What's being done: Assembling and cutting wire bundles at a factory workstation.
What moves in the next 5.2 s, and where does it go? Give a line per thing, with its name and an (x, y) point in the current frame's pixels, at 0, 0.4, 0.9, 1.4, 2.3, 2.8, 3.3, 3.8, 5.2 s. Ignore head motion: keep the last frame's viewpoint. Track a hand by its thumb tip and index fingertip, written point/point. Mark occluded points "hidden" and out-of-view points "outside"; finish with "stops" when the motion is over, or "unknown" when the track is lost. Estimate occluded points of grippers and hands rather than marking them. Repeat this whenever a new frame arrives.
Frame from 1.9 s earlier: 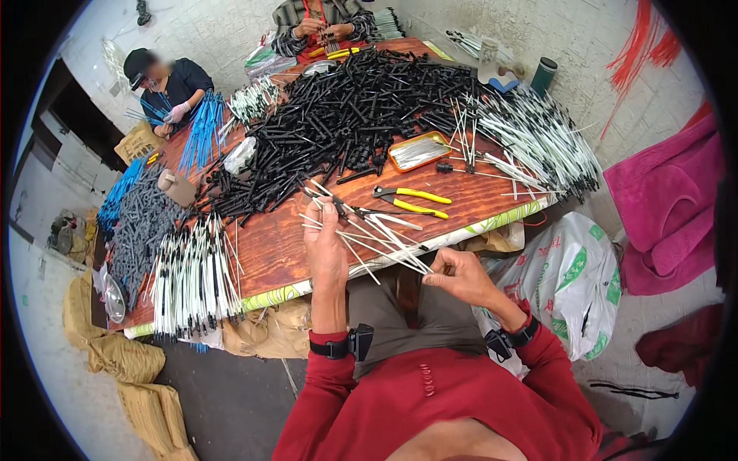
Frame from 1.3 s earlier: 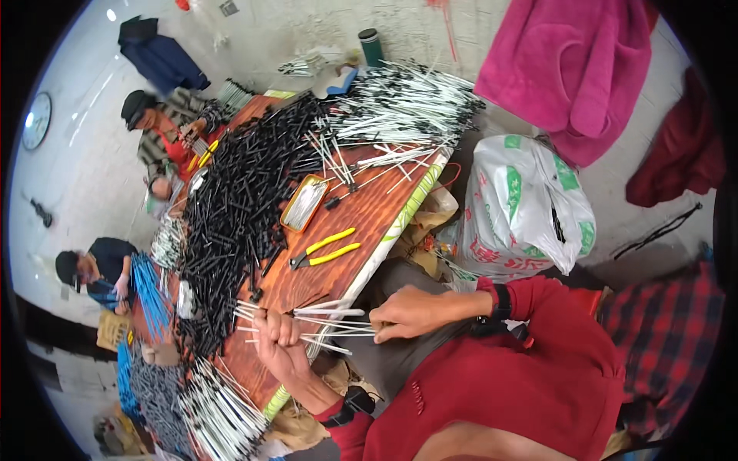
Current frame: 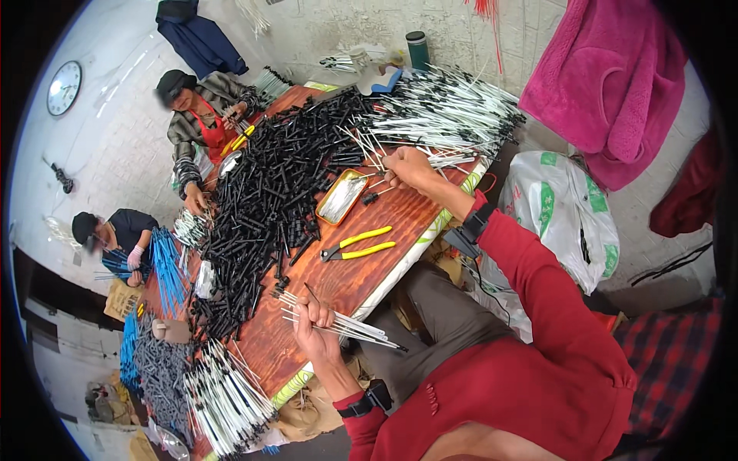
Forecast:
bundle of white rods with black tips: (334, 322) (329, 321) (324, 301) (317, 306) (332, 312) (333, 303) (331, 313) (321, 311) (332, 307)
left hand: (298, 306)/(304, 301) (291, 302)/(294, 289) (280, 289)/(278, 274) (275, 294)/(275, 274) (301, 291)/(305, 284) (294, 292)/(295, 283) (302, 299)/(303, 293) (278, 296)/(281, 281) (303, 281)/(306, 278)
right hand: (384, 165)/(388, 177) (381, 205)/(386, 209) (407, 271)/(414, 270) (411, 276)/(418, 276) (424, 236)/(428, 233) (460, 156)/(459, 155) (382, 169)/(389, 165) (413, 228)/(417, 222) (421, 306)/(428, 293)

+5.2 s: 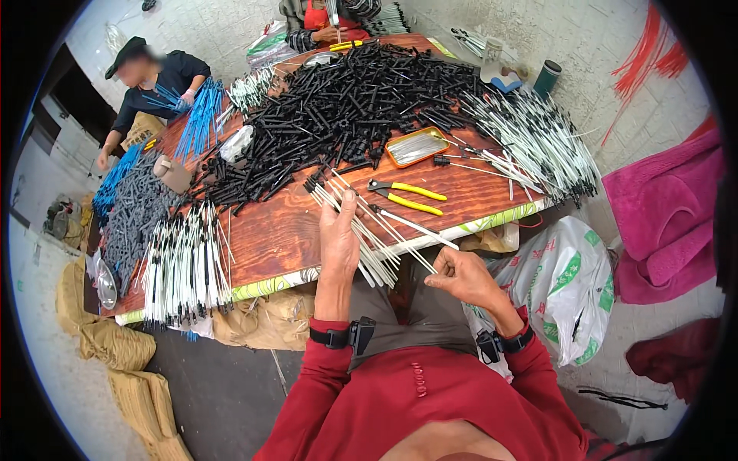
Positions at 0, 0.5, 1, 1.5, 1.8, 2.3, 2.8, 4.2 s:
bundle of white rods with black tips: (355, 233) (362, 235) (395, 267) (358, 240) stops
left hand: (346, 193)/(348, 192) (342, 199)/(350, 186) (387, 247)/(406, 238) (337, 201)/(338, 187) (332, 201)/(335, 189) (332, 204)/(336, 193) (333, 208)/(338, 198) (336, 201)/(345, 192)
right hand: (430, 281)/(442, 274) (428, 279)/(432, 283) (424, 258)/(415, 235) (524, 203)/(526, 198) (538, 192)/(542, 190) (527, 179)/(525, 186) (521, 163)/(523, 164) (500, 187)/(494, 199)

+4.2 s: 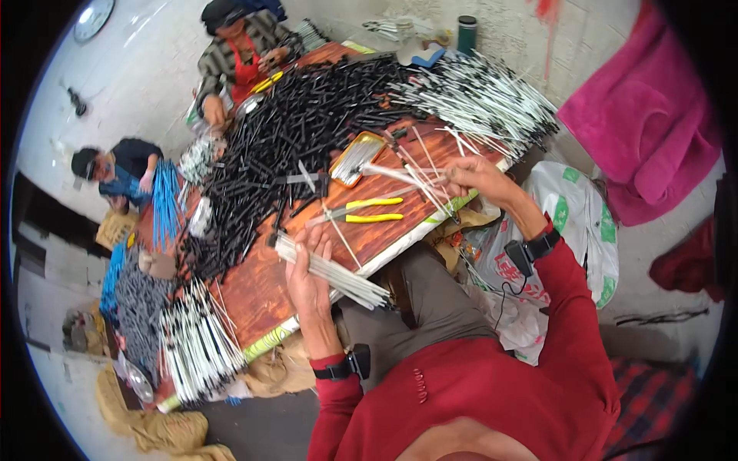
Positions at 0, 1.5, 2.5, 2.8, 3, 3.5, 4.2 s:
bundle of white rods with black tips: (332, 273) (335, 276) (333, 256) (330, 257) (321, 263) stops
left hand: (297, 243)/(304, 229) (286, 256)/(291, 243) (303, 229)/(306, 220) (301, 238)/(306, 230) (287, 242)/(291, 231) (290, 241)/(291, 224) (283, 243)/(288, 230)
right hand: (450, 167)/(449, 181) (437, 239)/(445, 237) (427, 261)/(422, 259) (422, 286)/(423, 299) (425, 272)/(426, 282) (427, 268)/(428, 271) (428, 268)/(428, 280)

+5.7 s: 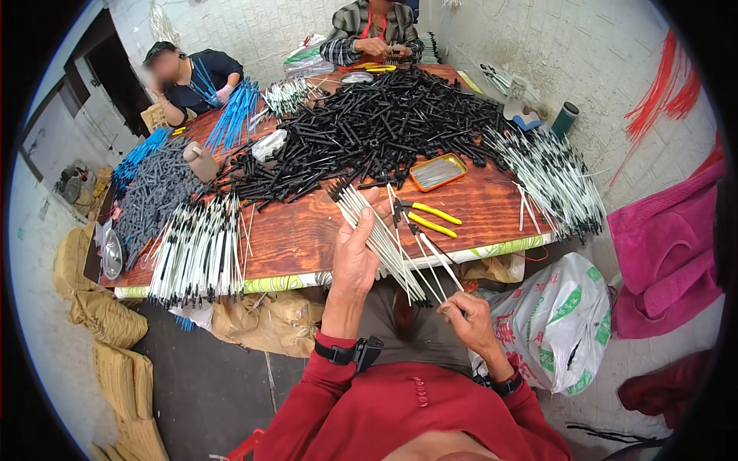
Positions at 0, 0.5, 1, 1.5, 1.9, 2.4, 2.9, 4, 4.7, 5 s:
bundle of white rods with black tips: (378, 241) (377, 240) (381, 238) (390, 247) (405, 260) (403, 273) (410, 285) (399, 275) (387, 256) (387, 254)
left hand: (367, 209)/(374, 190) (369, 209)/(383, 200) (379, 211)/(393, 202) (394, 229)/(408, 215) (414, 252)/(425, 240) (407, 254)/(422, 246) (406, 257)/(414, 257) (383, 235)/(392, 234) (361, 209)/(367, 202) (361, 211)/(368, 200)
right hand: (446, 305)/(444, 311) (453, 299)/(454, 301) (458, 299)/(457, 303) (461, 286)/(461, 287) (434, 222)/(426, 205) (412, 229)/(407, 215) (416, 223)/(409, 209) (539, 229)/(542, 229) (484, 259)/(484, 250) (464, 285)/(466, 278)

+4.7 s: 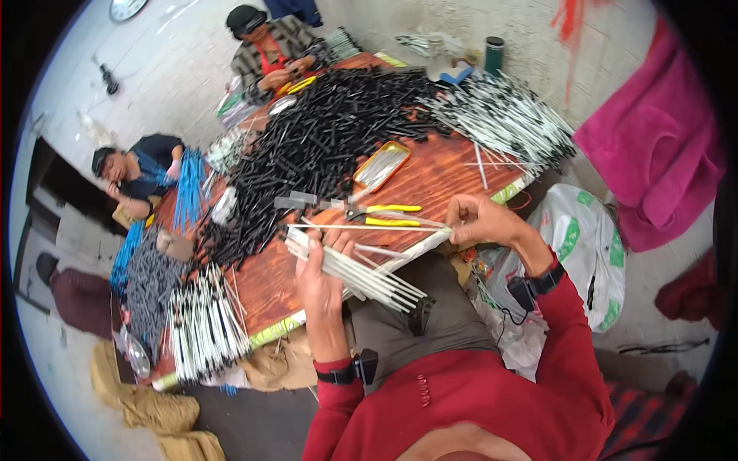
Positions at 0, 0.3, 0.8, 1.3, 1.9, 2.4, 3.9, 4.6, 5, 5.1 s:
bundle of white rods with black tips: (355, 273) (353, 271) (337, 269) (336, 271) (328, 312) (365, 317) (353, 275) stops
thin metal wire: hidden hidden hidden hidden hidden hidden hidden (384, 151) (344, 217) (343, 218)
left hand: (312, 240)/(317, 230) (312, 242)/(316, 228) (306, 245)/(311, 232) (303, 248)/(311, 227) (333, 311)/(339, 295) (366, 308)/(375, 304) (346, 249)/(357, 242) stops
right hand: (451, 239)/(448, 228) (443, 270)/(444, 262) (436, 273)/(443, 266) (437, 294)/(441, 286) (421, 322)/(421, 306) (374, 344)/(381, 335) (379, 174)/(379, 170) (367, 158)/(366, 155) (348, 217)/(342, 215) (348, 220)/(342, 218)

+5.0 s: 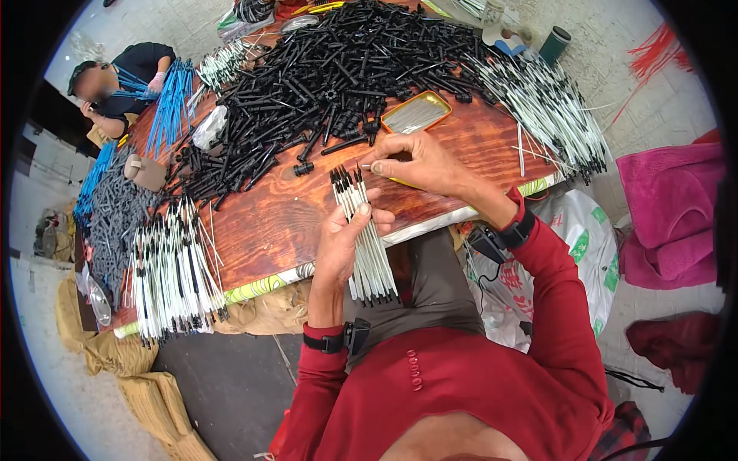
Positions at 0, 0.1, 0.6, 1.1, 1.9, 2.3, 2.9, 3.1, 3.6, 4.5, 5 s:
thin metal wire: (369, 167) (368, 168) (366, 170) (366, 173) (365, 176) (365, 178) (363, 178) (363, 177) (361, 180) stops
right hand: (375, 169)/(366, 164) (375, 172)/(366, 167) (374, 173)/(368, 165) (374, 177)/(366, 171) (371, 181)/(363, 174) (371, 182)/(366, 176) (371, 181)/(362, 179) (370, 180)/(362, 176) (370, 180)/(363, 177) (370, 185)/(369, 179) (369, 191)/(368, 183)

